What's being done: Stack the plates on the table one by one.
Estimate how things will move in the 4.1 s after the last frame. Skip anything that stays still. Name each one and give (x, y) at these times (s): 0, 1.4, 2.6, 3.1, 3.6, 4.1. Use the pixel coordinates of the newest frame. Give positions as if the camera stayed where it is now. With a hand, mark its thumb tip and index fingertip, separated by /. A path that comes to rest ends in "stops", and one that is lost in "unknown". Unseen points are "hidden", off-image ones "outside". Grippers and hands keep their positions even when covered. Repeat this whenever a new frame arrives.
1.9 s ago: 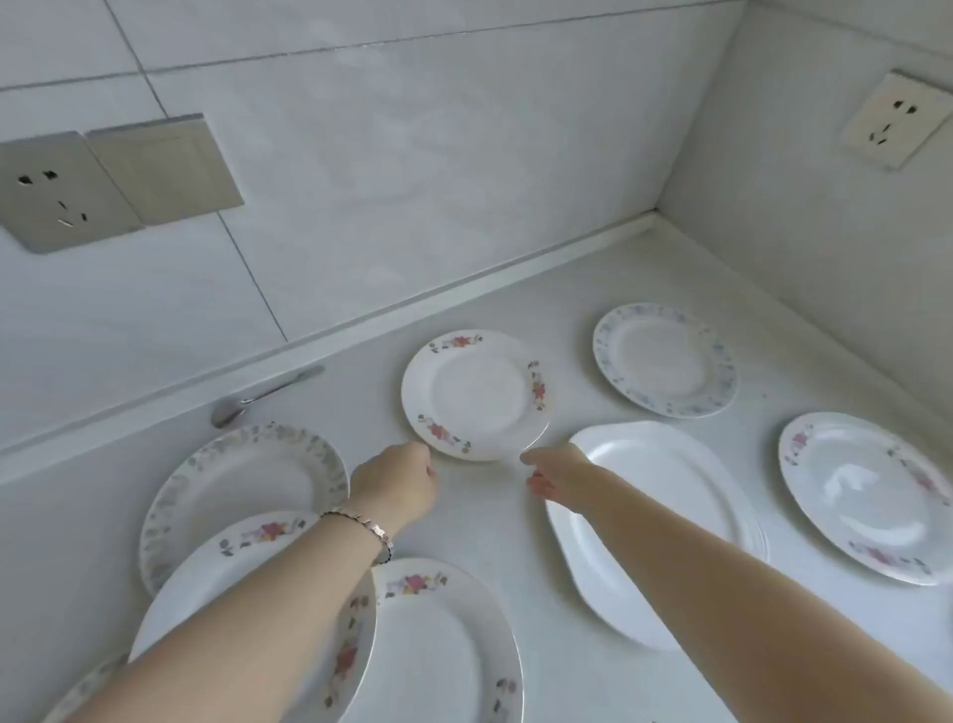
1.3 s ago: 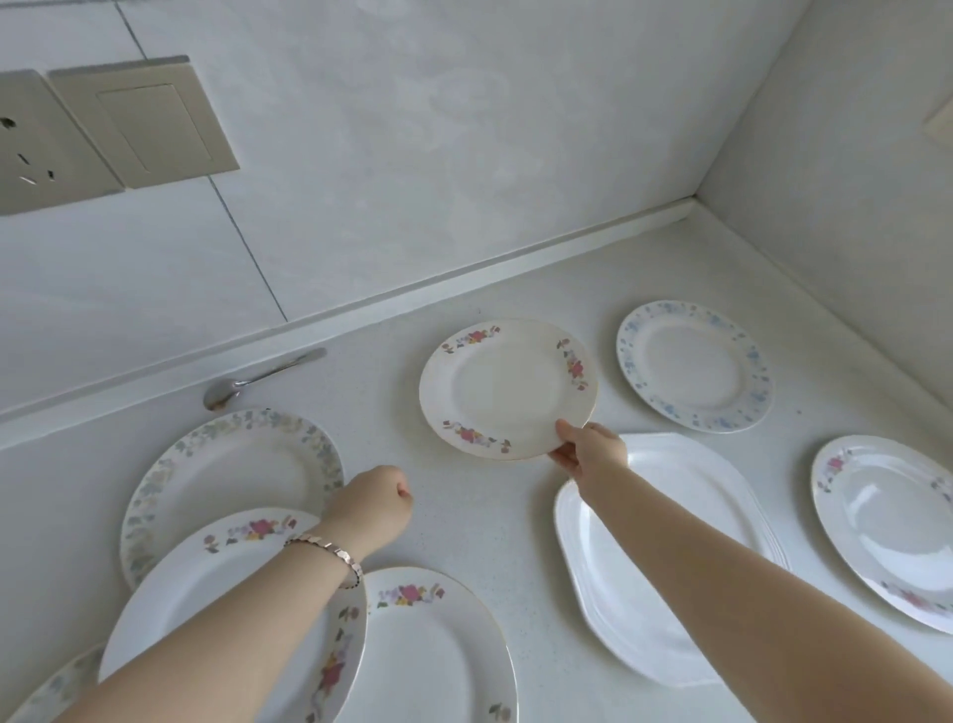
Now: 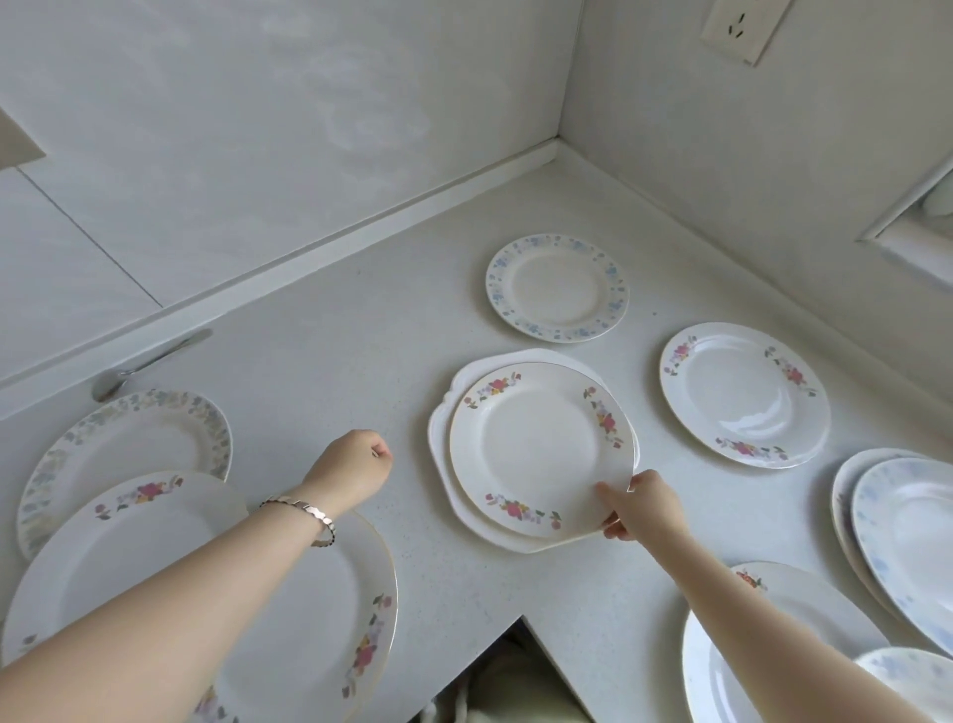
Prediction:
plate with blue floral rim: (557, 286) (575, 292) (540, 447) stops
white plate with pink flowers: (744, 394) (744, 394) (744, 394) (744, 394) (729, 385) (562, 441)
left hand: (377, 455)/(385, 466) (376, 416)/(386, 428) (379, 482)/(388, 498) (423, 457)/(431, 471) (425, 463)/(431, 474) (379, 488)/(392, 500)
right hand: (604, 487)/(618, 495) (625, 324)/(621, 322) (610, 487)/(620, 486) (739, 445)/(733, 461) (743, 434)/(749, 429) (630, 500)/(639, 498)

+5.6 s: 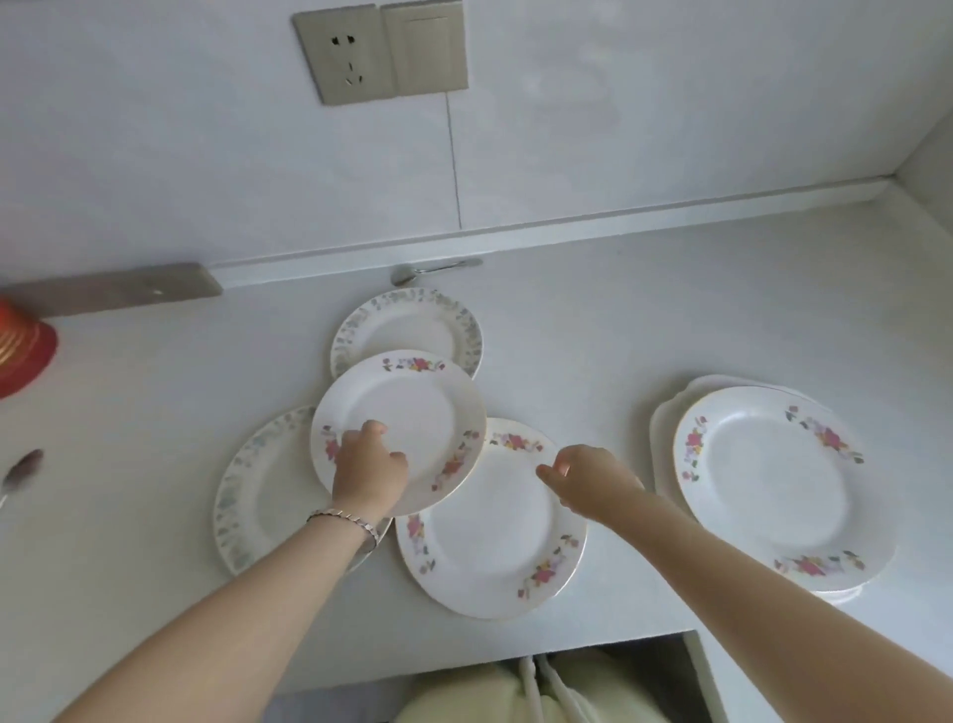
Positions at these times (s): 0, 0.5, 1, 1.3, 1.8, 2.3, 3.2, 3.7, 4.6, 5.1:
white plate with pink flowers: (399, 431) (401, 432) (632, 401) (762, 471) (764, 484) (764, 482) (793, 493) stops
plate with green-blue leafy rim: (280, 489) (280, 489) (280, 489) (280, 489) (280, 489) (280, 489) (280, 489) (289, 489) (460, 387) (781, 417)
left hand: (390, 453)/(377, 428) (341, 463)/(346, 463) (546, 413)/(558, 419) (678, 462)/(690, 465) (694, 480)/(685, 503) (694, 467)/(670, 488) (262, 493)/(226, 488) (215, 457)/(206, 488) (433, 358)/(413, 368) (674, 310)/(665, 342)
right hand: (541, 463)/(554, 481) (549, 479)/(557, 500) (766, 524)/(773, 554) (899, 609)/(903, 640) (894, 605)/(901, 636) (876, 587)/(886, 616) (450, 470)/(468, 479) (472, 464)/(481, 479) (670, 458)/(677, 477) (898, 512)/(902, 534)

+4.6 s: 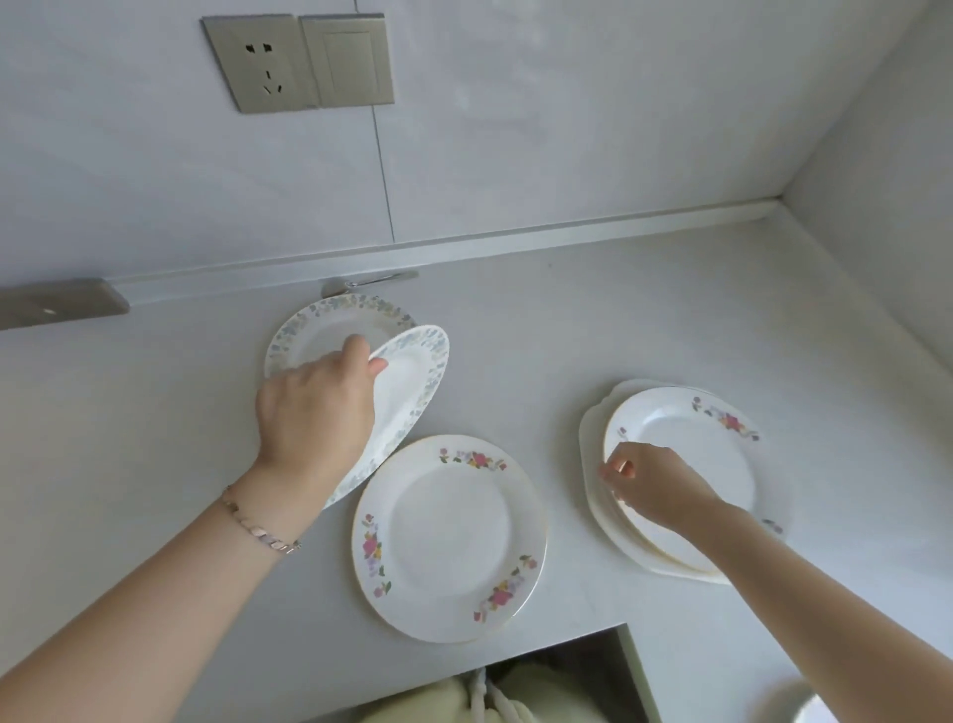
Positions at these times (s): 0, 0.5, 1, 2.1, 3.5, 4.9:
plate with green-blue leafy rim: (387, 405) (678, 420) (707, 470) (702, 471) (757, 502) hidden
white plate with pink flowers: (448, 537) (448, 537) (448, 537) (448, 537) (645, 422) (673, 443)
left hand: (362, 376)/(339, 388) (594, 322)/(585, 353) (618, 414)/(617, 431) (643, 488)/(606, 441) (543, 379)/(546, 400) (563, 433)/(538, 458)
right hand: (598, 462)/(604, 480) (791, 496)/(795, 516) (830, 525)/(829, 544) (774, 504)/(775, 520) (768, 531)/(777, 552) (704, 503)/(713, 517)

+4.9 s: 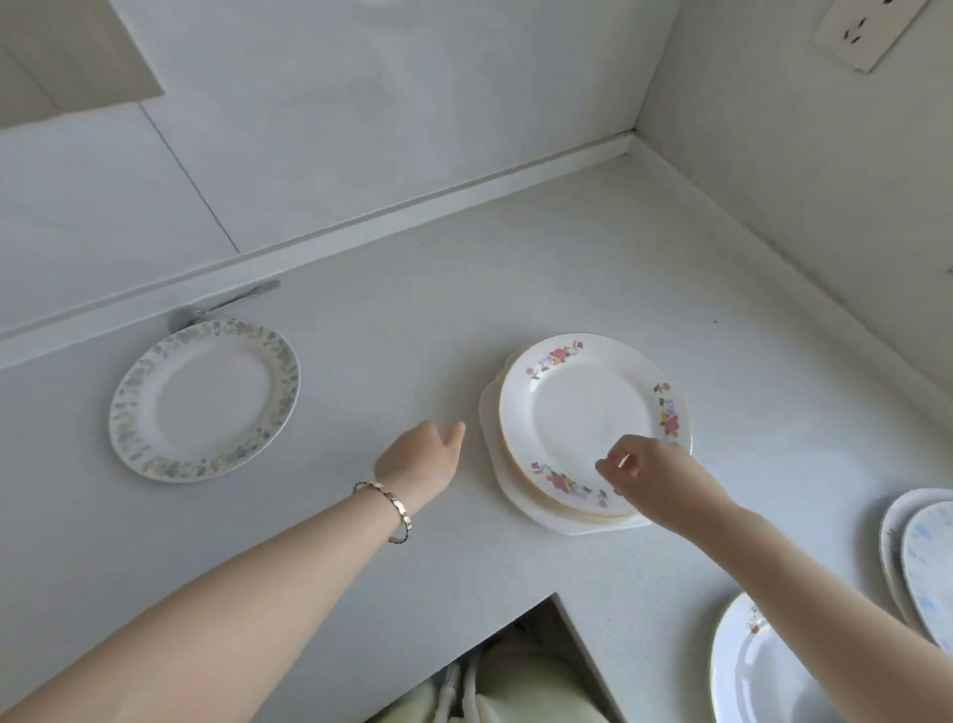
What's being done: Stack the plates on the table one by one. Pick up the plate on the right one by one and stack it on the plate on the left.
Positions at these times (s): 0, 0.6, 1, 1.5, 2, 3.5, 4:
plate with green-blue leafy rim: (204, 400) (204, 400) (209, 401) (462, 396) (633, 435) (536, 392) (536, 392)
left hand: (454, 423)/(438, 454) (74, 570)/(68, 584) (87, 558)/(82, 573) (281, 489)/(276, 504) (437, 444)/(435, 457) (795, 581)/(787, 596) (840, 618)/(840, 635)
right hand: (596, 460)/(606, 472) (254, 455)/(267, 462) (262, 434)/(258, 433) (540, 410)/(528, 409) (713, 478)/(708, 472) outside outside

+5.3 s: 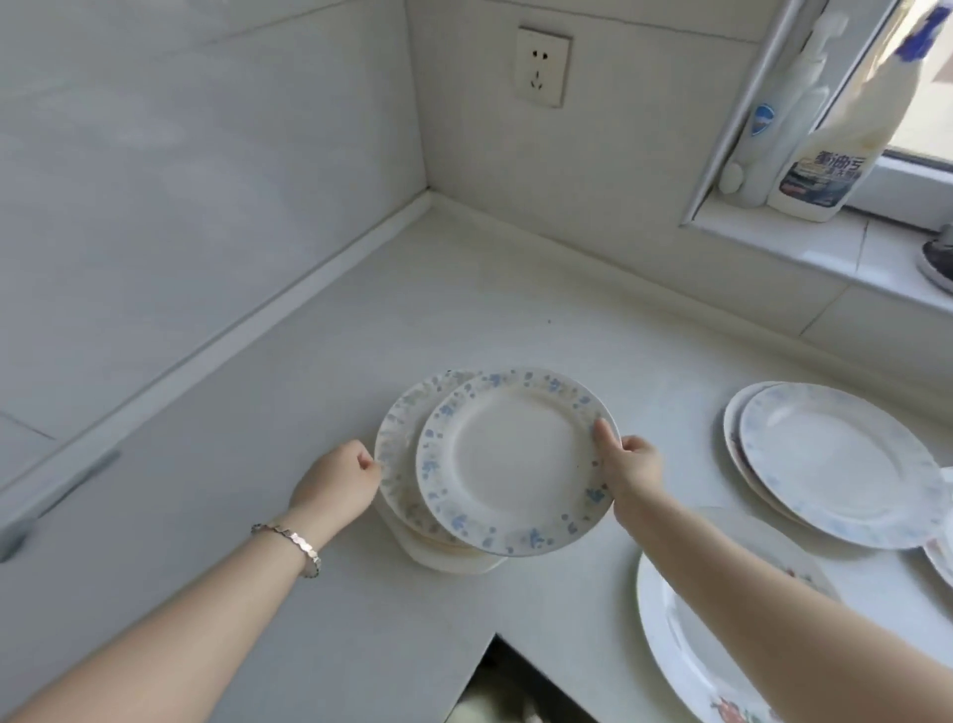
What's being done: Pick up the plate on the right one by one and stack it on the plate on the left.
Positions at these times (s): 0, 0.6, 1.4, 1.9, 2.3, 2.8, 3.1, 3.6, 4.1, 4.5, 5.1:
plate with blue floral rim: (517, 461) (470, 457) (457, 453) (457, 453) (457, 453) hidden hidden hidden hidden hidden hidden
white plate with orange flowers: (707, 634) (707, 634) (707, 634) (746, 592) (578, 420) (461, 449) (463, 451) (462, 450) (441, 451) stops
left hand: (370, 461)/(372, 475) (379, 458)/(385, 470) (648, 542)/(625, 540) (642, 494)/(646, 525) (452, 413)/(473, 438) (367, 459)/(384, 475) (382, 459)/(386, 486) (419, 458)/(366, 437) (565, 448)/(561, 442) (660, 478)/(655, 490) (640, 469)/(638, 478)
right hand: (599, 420)/(612, 453) (531, 446)/(558, 444) (850, 586)/(847, 594) (881, 618)/(889, 598) (763, 555)/(763, 534) (672, 532)/(669, 523) (671, 526)/(667, 520) (670, 533)/(667, 530) (753, 570)/(747, 572) (893, 550)/(887, 554) (906, 528)/(902, 507)

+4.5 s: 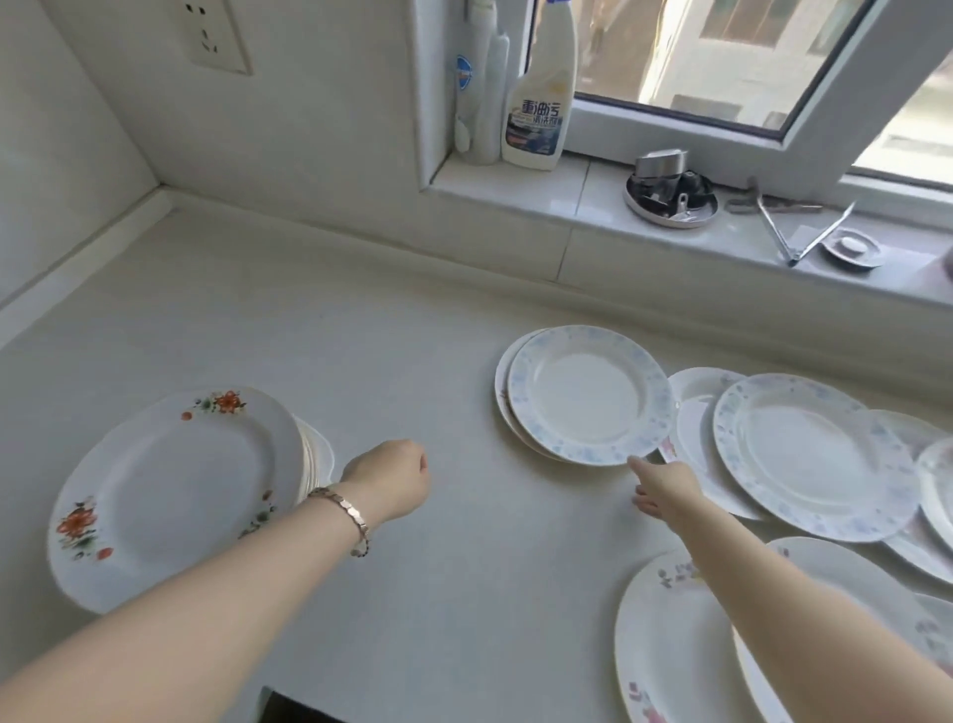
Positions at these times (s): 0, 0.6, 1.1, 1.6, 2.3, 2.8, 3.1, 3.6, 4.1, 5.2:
plate with pale blue rim: (590, 395) (585, 399) (281, 422) (185, 494) (182, 497) (172, 494) (172, 494) (172, 494) (172, 494) hidden
white plate with pastel flowers: (503, 388) (503, 388) (503, 388) (503, 388) (503, 388) (503, 388) (503, 388) (574, 389) (536, 400) (204, 487)
left hand: (414, 462)/(418, 473) (388, 460)/(393, 468) (45, 529)/(67, 534) outside (7, 625)/(33, 624) (144, 496)/(166, 493) (374, 459)/(379, 466) (417, 462)/(422, 468) (351, 459)/(361, 468) (45, 509)/(78, 493)
right hand: (632, 463)/(636, 466) (631, 443)/(633, 423) (371, 433)/(370, 404) (280, 496)/(282, 474) (263, 486)/(316, 443) (398, 488)/(399, 500) (570, 473)/(567, 476) (596, 430)/(602, 428) (585, 444)/(591, 436) (268, 483)/(286, 434)

